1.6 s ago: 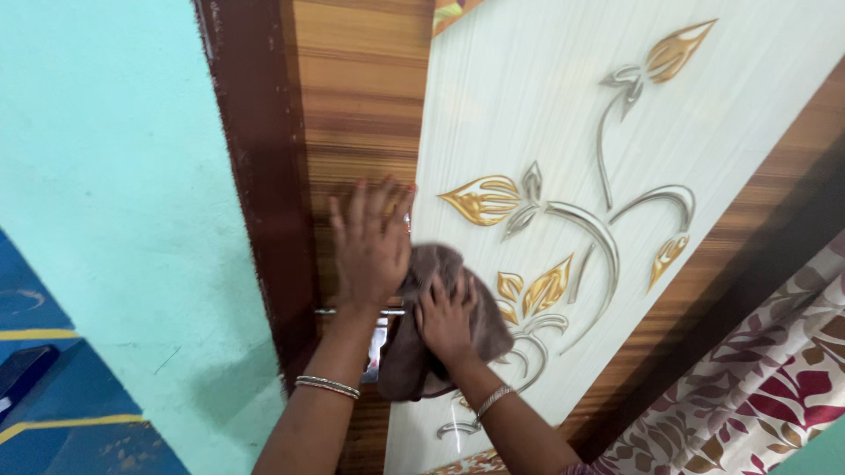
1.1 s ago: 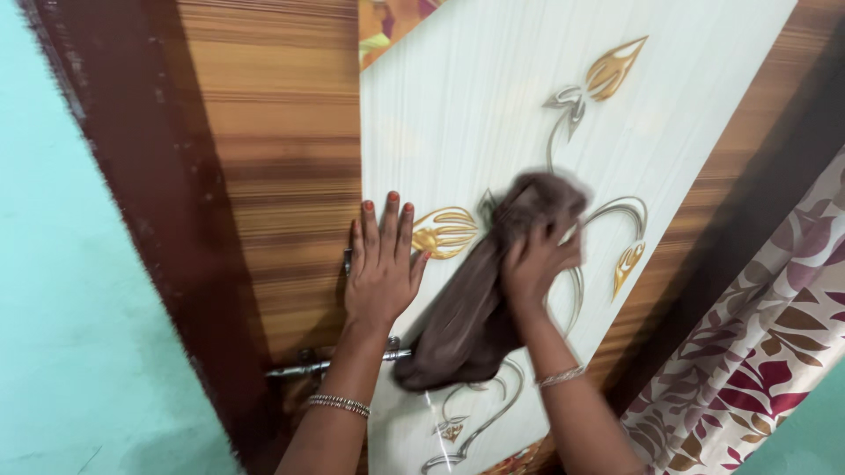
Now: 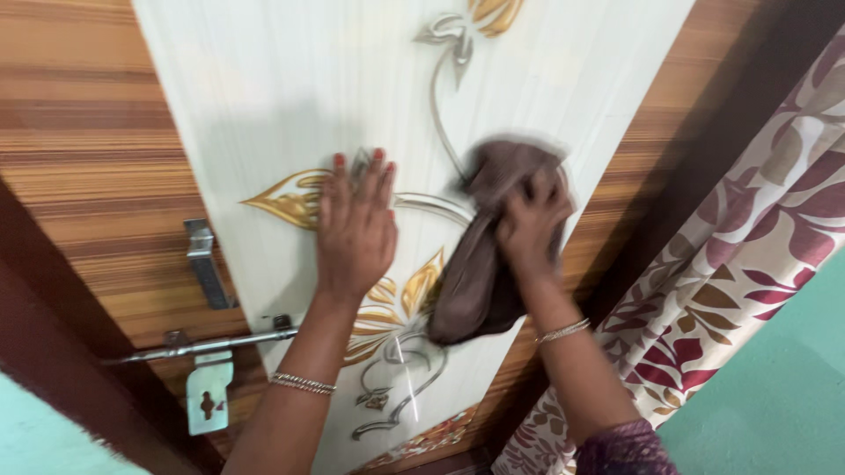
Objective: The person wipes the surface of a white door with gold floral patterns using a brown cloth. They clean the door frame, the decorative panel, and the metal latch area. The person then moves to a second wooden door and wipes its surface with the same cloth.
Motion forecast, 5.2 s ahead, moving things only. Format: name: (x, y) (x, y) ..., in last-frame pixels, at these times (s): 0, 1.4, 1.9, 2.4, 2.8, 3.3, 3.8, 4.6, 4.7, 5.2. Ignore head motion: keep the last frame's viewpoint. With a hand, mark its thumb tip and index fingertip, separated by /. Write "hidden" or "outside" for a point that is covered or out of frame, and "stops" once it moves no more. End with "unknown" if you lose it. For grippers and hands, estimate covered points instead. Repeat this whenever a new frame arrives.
brown cloth: (491, 240) (660, 205) (561, 323) (637, 254) (553, 354) (515, 319) (477, 374) (356, 303) (343, 322) (429, 384)
left hand: (388, 212)/(388, 166) (525, 216)/(530, 178) (560, 252)/(582, 223) (563, 256)/(584, 229) (567, 255)/(592, 228) (563, 263)/(573, 228) (386, 267)/(395, 230) (345, 249)/(351, 203) (314, 236)/(314, 191) (295, 230)/(301, 184)
right hand: (509, 213)/(506, 186) (665, 172)/(701, 144) (584, 288)/(607, 279) (667, 204)/(697, 188) (571, 328)/(587, 321) (502, 272)/(524, 259) (524, 338)/(545, 340) (352, 258)/(380, 238) (366, 276)/(388, 255) (474, 339)/(495, 349)

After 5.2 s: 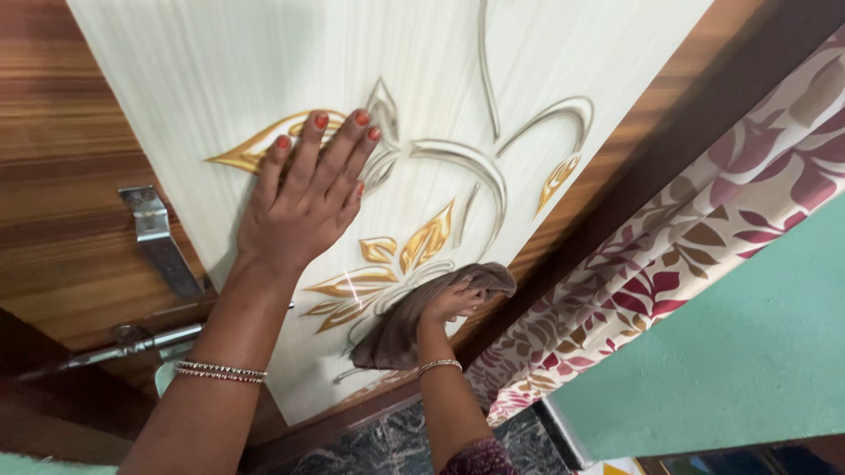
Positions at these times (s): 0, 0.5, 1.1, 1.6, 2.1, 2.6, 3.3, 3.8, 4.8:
brown cloth: (422, 317) (372, 272) (321, 325) (301, 277) (203, 295) outside (97, 385) outside (154, 450)
left hand: (353, 176)/(372, 123) (357, 187)/(349, 111) (243, 197)/(217, 125) (208, 227)/(173, 132) (116, 334)/(56, 296) outside (92, 328)/(85, 285) outside (131, 420)/(98, 386)
right hand: (469, 277)/(486, 285) (360, 231)/(385, 215) (338, 295)/(362, 277) (255, 251)/(273, 206) (189, 287)/(174, 239) (49, 182)/(1, 148) outside/(17, 134) (22, 161)/(41, 139) (118, 348)/(77, 329)

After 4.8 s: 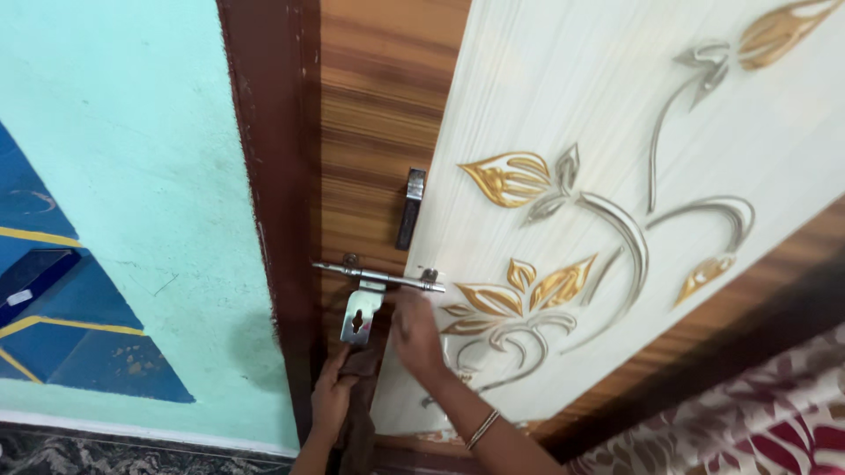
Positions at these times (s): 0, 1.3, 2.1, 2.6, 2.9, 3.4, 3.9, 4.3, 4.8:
brown cloth: (357, 402) (372, 347) (302, 363) (384, 335) (407, 322) (514, 297) (531, 281) (543, 278) (523, 327)
left hand: (353, 374)/(343, 343) (390, 317)/(361, 296) (309, 336)/(277, 315) (361, 325)/(339, 293) (401, 302)/(411, 267) (388, 244)/(374, 230) (400, 137)/(394, 110) (415, 180)/(415, 161) (404, 293)/(395, 272)
right hand: (398, 315)/(389, 295) (367, 254)/(355, 239) (359, 258)/(357, 258) (371, 277)/(366, 260) (393, 339)/(407, 305) (517, 288)/(537, 259) (522, 245)/(525, 214) (534, 232)/(538, 207) (501, 275)/(523, 262)

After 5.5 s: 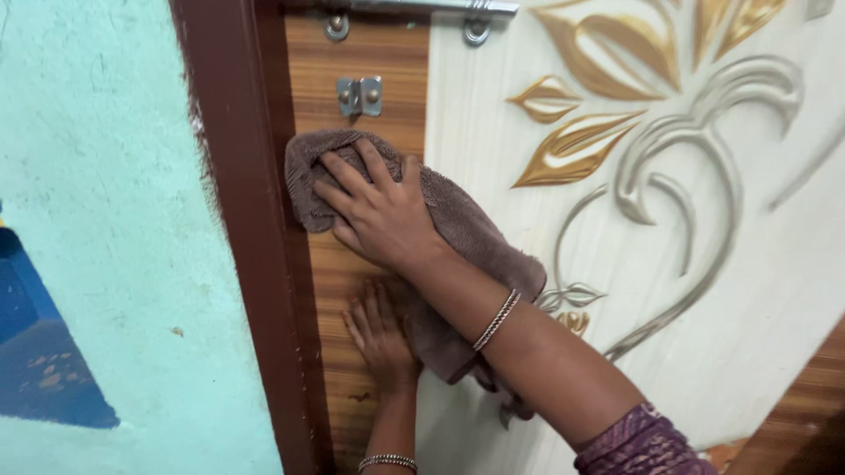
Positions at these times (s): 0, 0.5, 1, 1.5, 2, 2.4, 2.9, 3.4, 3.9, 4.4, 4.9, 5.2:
brown cloth: (422, 244) (453, 340) (760, 260) (637, 380) (738, 331) (817, 249) (720, 445) outside (844, 301) outside (838, 424) (732, 415)
left hand: (408, 312)/(379, 286) (368, 338)/(341, 318) (485, 256)/(495, 226) (667, 181)/(659, 125) (664, 208)/(663, 154) (681, 208)/(673, 152) (754, 258)/(775, 204) (765, 267)/(786, 219) (754, 293)/(757, 242) (753, 326)/(751, 267) (767, 342)/(752, 269) (748, 348)/(737, 287)
right hand: (337, 222)/(323, 182) (374, 330)/(368, 310) (706, 107)/(732, 78) (562, 337)/(561, 314) (707, 263)/(727, 230) (779, 177)/(816, 133) (669, 410)/(666, 392) outside (810, 230)/outside outside (844, 364)/outside (707, 357)/(723, 336)

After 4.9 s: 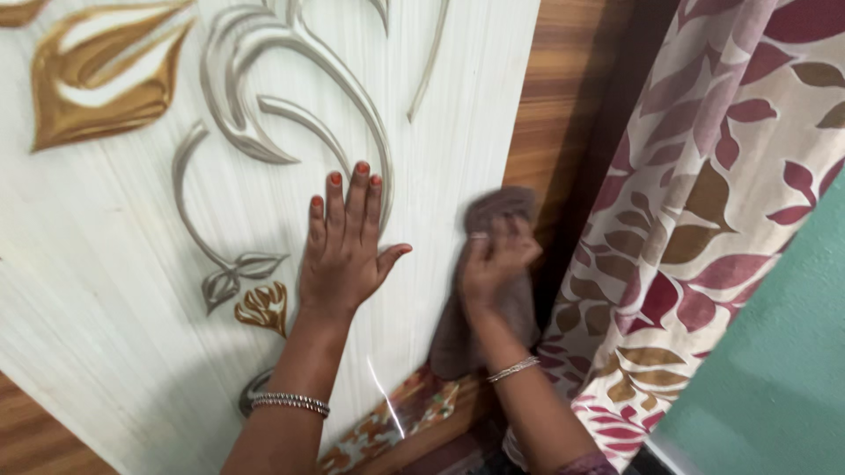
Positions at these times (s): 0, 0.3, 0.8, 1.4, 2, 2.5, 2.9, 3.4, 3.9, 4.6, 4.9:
brown cloth: (486, 284) (415, 314) (488, 335) (379, 258) (349, 384) (232, 222) (225, 304) (232, 448) outside outside outside
left hand: (412, 243)/(378, 177) (401, 254)/(378, 198) (384, 258)/(377, 215) (319, 311)/(304, 274) (253, 362)/(235, 333) (242, 411)/(231, 373) (119, 470)/(28, 464) outside/(39, 458) outside outside outside
right hand: (481, 234)/(496, 217) (387, 270)/(395, 245) (515, 284)/(532, 277) (361, 181)/(370, 137) (295, 383)/(292, 365) (176, 141)/(179, 65) (155, 273)/(131, 216) (183, 450)/(149, 442) outside outside outside

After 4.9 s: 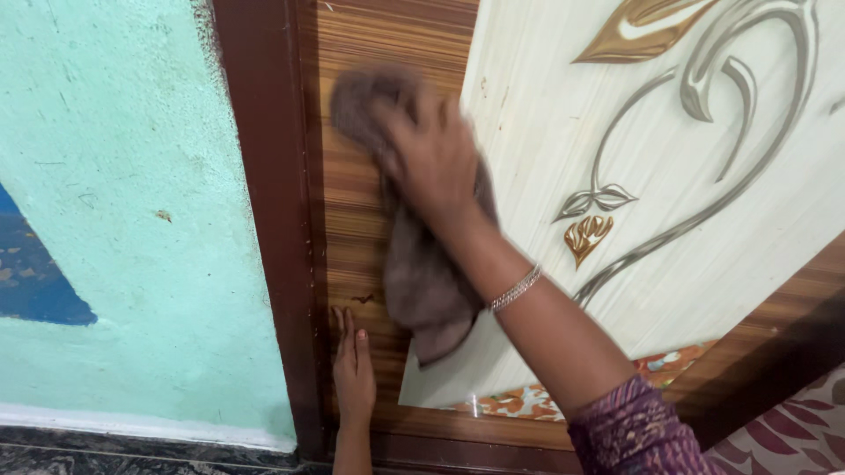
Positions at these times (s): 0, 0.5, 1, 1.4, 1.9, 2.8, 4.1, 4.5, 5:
brown cloth: (420, 218) (406, 254) (418, 370) (469, 329) (590, 260) (663, 295) (686, 385) (676, 403) (594, 381)
left hand: (360, 328)/(346, 307) (340, 342)/(340, 324) (354, 340)/(344, 321) (394, 339)/(374, 310) (437, 342)/(405, 307) (494, 345)/(460, 307) (519, 373)/(521, 325) (527, 373)/(523, 325) (526, 382)/(518, 334)
right hand: (380, 145)/(380, 106) (356, 215)/(350, 181) (371, 364)/(358, 345) (462, 283)/(455, 260) (559, 225)/(558, 195) (696, 265)/(735, 218) (737, 347)/(775, 358) (726, 372)/(725, 388) (604, 341)/(636, 340)

